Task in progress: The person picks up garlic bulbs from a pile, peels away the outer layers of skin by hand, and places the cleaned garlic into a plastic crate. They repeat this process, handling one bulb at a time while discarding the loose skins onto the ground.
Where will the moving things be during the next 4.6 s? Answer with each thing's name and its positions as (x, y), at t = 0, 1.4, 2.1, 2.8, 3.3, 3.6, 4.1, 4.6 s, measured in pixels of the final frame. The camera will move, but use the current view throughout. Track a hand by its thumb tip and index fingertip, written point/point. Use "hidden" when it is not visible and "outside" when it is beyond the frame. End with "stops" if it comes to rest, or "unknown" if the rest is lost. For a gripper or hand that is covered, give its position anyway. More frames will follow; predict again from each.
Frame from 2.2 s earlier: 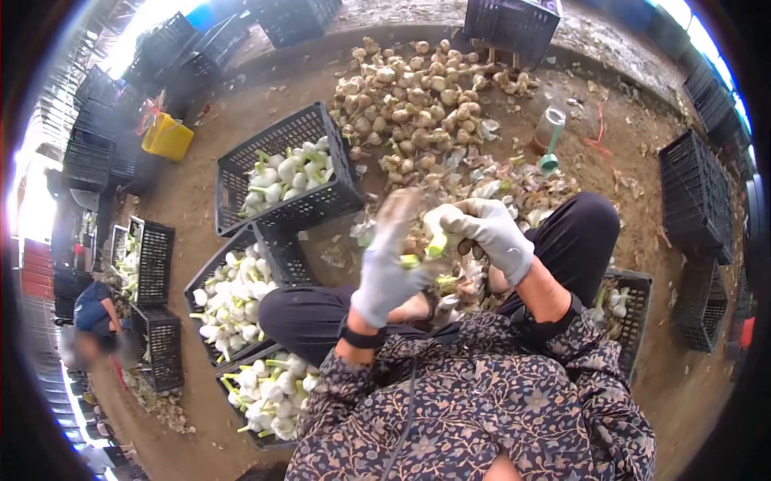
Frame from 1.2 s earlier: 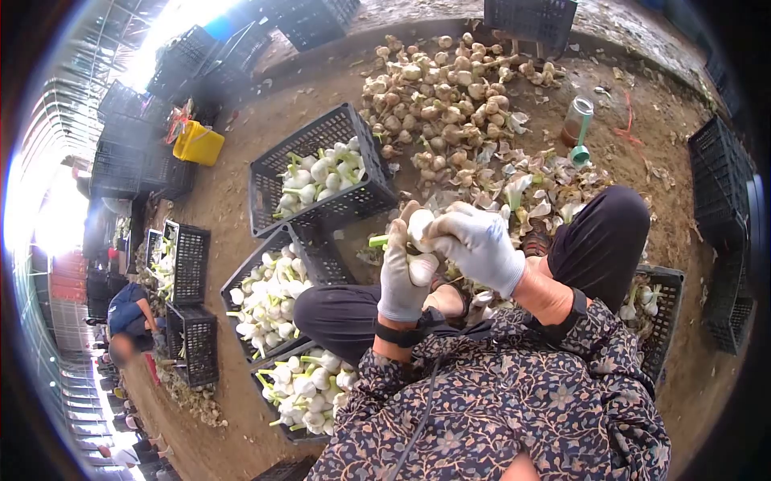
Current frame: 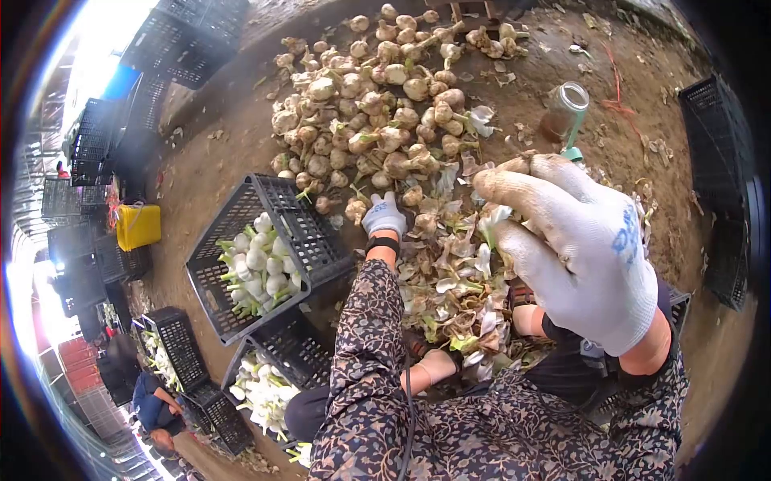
garlic bulb with long thin stem: hidden (380, 452) (421, 410) (416, 433) (419, 433) (419, 424) (396, 404) (391, 439)
left hand: (400, 214)/(388, 202) (409, 454)/(358, 434) (439, 428)/(419, 433) (427, 444)/(402, 447) (440, 448)/(408, 452) (437, 451)/(408, 447) (389, 447)/(383, 427) (376, 447)/(380, 426)
right hand: (522, 226)/(502, 187) (470, 395)/(442, 382) (439, 397)/(436, 380) (421, 414)/(426, 416) (429, 409)/(426, 411) (432, 396)/(427, 394) (424, 375)/(414, 367) (405, 430)/(398, 425)

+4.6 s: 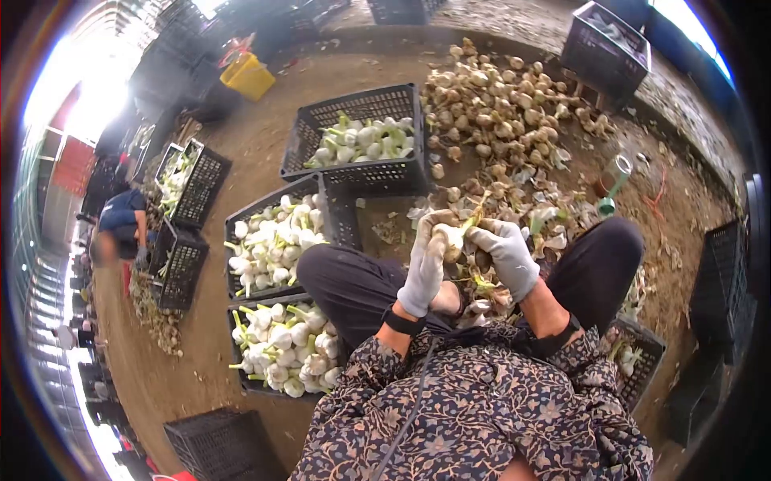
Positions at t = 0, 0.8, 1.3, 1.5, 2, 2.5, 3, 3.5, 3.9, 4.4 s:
garlic bulb with long thin stem: (448, 242) (436, 229) (458, 231) (458, 229) (452, 238) (457, 254) (455, 260) (476, 280) (511, 248) (568, 207)
left hand: (439, 232)/(452, 219) (411, 211)/(444, 215) (444, 222)/(468, 215) (442, 229)/(459, 213) (440, 246)/(449, 213) (461, 261)/(461, 232) (445, 257)/(456, 239) (468, 282)/(467, 222) (509, 245)/(519, 227) (534, 243)/(538, 235)
right hand: (470, 230)/(461, 232) (463, 225)/(458, 220) (468, 229)/(463, 228) (482, 216)/(477, 215) (486, 243)/(482, 224) (480, 260)/(479, 255) (485, 229)/(486, 222) (475, 239)/(476, 243) (514, 246)/(514, 203) (572, 192)/(565, 167)

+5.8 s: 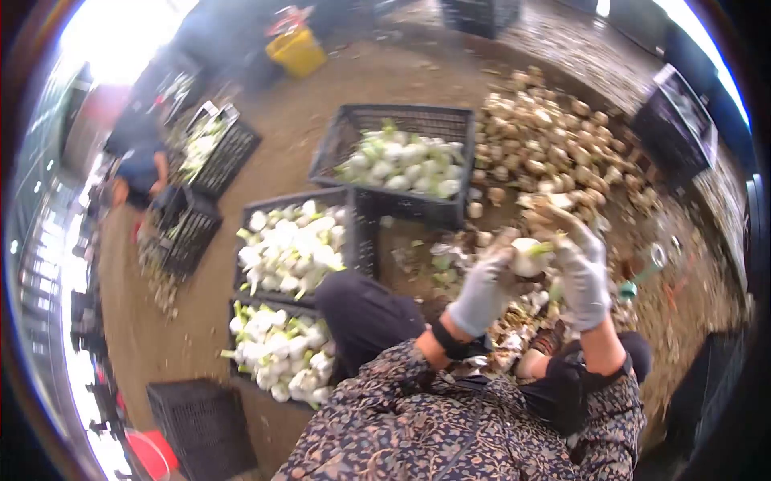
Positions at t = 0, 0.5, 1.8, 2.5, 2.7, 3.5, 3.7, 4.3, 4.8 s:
garlic bulb with long thin stem: (526, 256) (464, 262) hidden hidden hidden hidden hidden hidden hidden
large garlic bulb with thick stem: hidden hidden hidden hidden (529, 264) (556, 266) (533, 285) (484, 323) (501, 307)
left hand: (506, 243)/(523, 233) (449, 257)/(469, 253) (561, 189)/(569, 175) (520, 243)/(519, 235) (536, 270)/(535, 263) (552, 269)/(559, 262) (538, 303)/(538, 248) (499, 336)/(501, 262) (483, 275)/(529, 302)
right hand: (555, 238)/(543, 212) (558, 238)/(559, 234) (646, 260)/(648, 231) (659, 248)/(669, 219) (682, 259)/(686, 234) (610, 261)/(605, 237) (560, 289)/(547, 277) (556, 303)/(558, 275) (535, 314)/(529, 309)

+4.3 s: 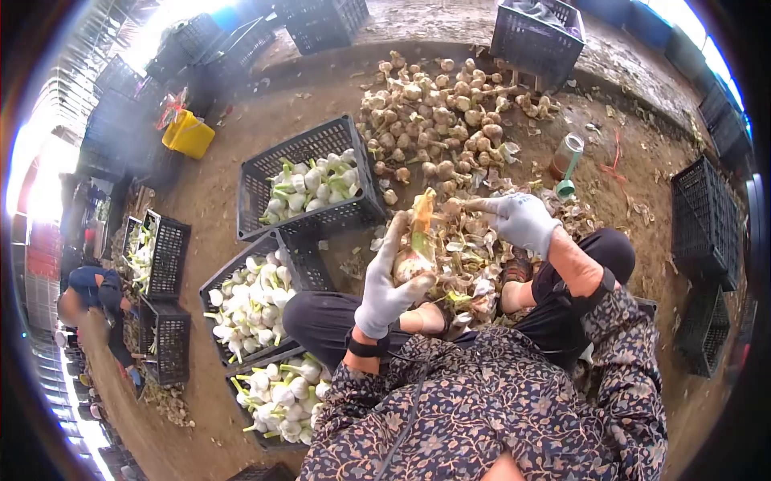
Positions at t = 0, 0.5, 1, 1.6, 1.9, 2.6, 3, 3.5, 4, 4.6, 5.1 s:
large garlic bulb with thick stem: (414, 269) (425, 250) (438, 240) (461, 269) (459, 249) (468, 256) (464, 258) (471, 238) (466, 248) hidden hidden
left hand: (432, 272)/(402, 214) (394, 232)/(449, 234) (426, 229)/(443, 220) (456, 269)/(459, 244) (446, 257)/(437, 233) (452, 261)/(446, 242) (424, 238)/(426, 236) (460, 264)/(459, 261) (450, 266)/(441, 250) (403, 165)/(405, 160) (458, 177)/(451, 162)
right hand: (478, 224)/(467, 201) (456, 239)/(450, 239) (468, 241)/(460, 246) (493, 243)/(484, 213) (463, 259)/(453, 241) (471, 273)/(462, 247) (471, 280)/(460, 236) (462, 257)/(459, 211) (498, 194)/(485, 156) (539, 97)/(530, 83) (543, 105)/(535, 90)

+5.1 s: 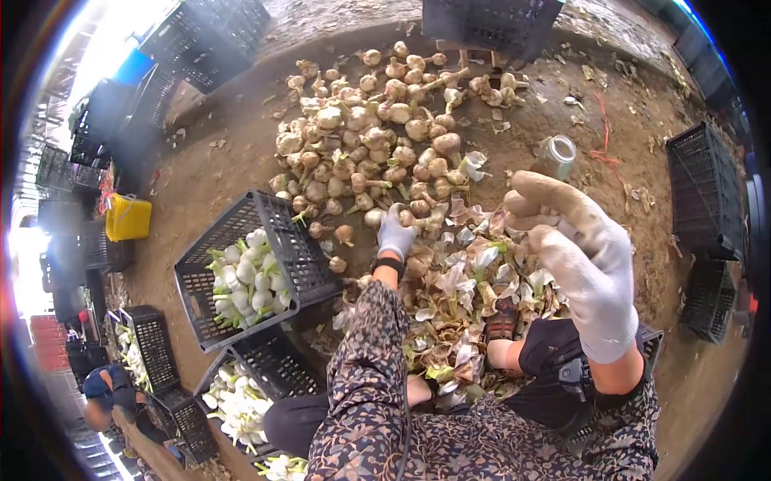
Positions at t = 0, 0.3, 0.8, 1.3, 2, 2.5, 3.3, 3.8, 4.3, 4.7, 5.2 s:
purple-tinged garlic bulb: (405, 218) (393, 259) (390, 338) (395, 350) (386, 336) (412, 332) (390, 346) (435, 392) (421, 327) (441, 272) (399, 288)
left hand: (412, 227)/(400, 207) (361, 288)/(381, 269) (395, 448)/(349, 401) outside/(360, 418) (360, 432)/(385, 412) (378, 423)/(410, 416) (328, 450)/(382, 409) outside/(433, 474) (372, 407)/(393, 378) (427, 392)/(415, 365) (354, 371)/(357, 357)
right hand: (545, 234)/(527, 178) (455, 316)/(435, 258) (402, 423)/(392, 407) (386, 453)/(381, 442) (419, 414)/(416, 410) (407, 358)/(401, 356) (427, 424)/(421, 392) (383, 427)/(388, 420) (403, 436)/(391, 426) (453, 318)/(435, 318) (380, 317)/(374, 319)

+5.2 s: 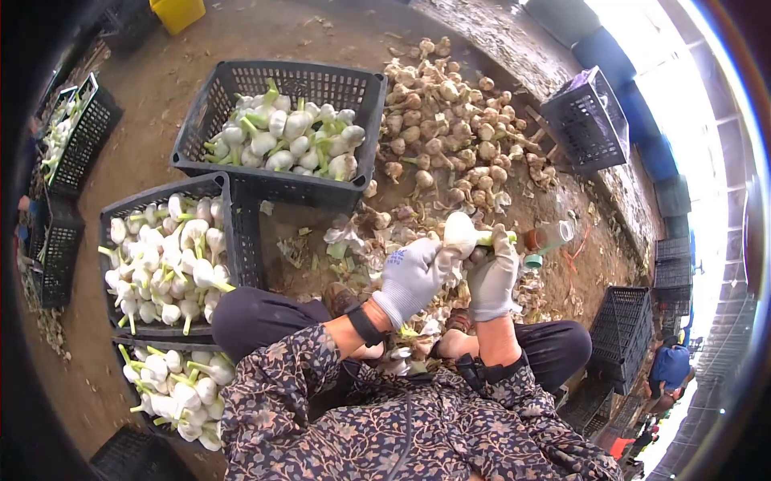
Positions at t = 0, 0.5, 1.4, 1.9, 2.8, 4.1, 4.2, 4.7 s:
purple-tinged garlic bulb: (459, 232) (474, 191) (277, 144) (277, 144) hidden hidden hidden hidden
garlic bulb with yellow-green stem: hidden hidden (435, 188) (441, 252) (475, 332) (497, 362) (493, 369) (486, 370)
left hand: (460, 260)/(450, 253) (424, 296)/(441, 280) (430, 265)/(425, 230) (453, 269)/(448, 231) (486, 347)/(489, 310) (499, 363)/(494, 326) (496, 378)/(491, 332) (491, 393)/(501, 342)
right hand: (501, 228)/(488, 229) (506, 178)/(492, 170) (445, 183)/(435, 186) (490, 270)/(477, 245) (491, 327)/(482, 314) (525, 364)/(519, 364) (532, 360)/(527, 358) (601, 330)/(598, 329)

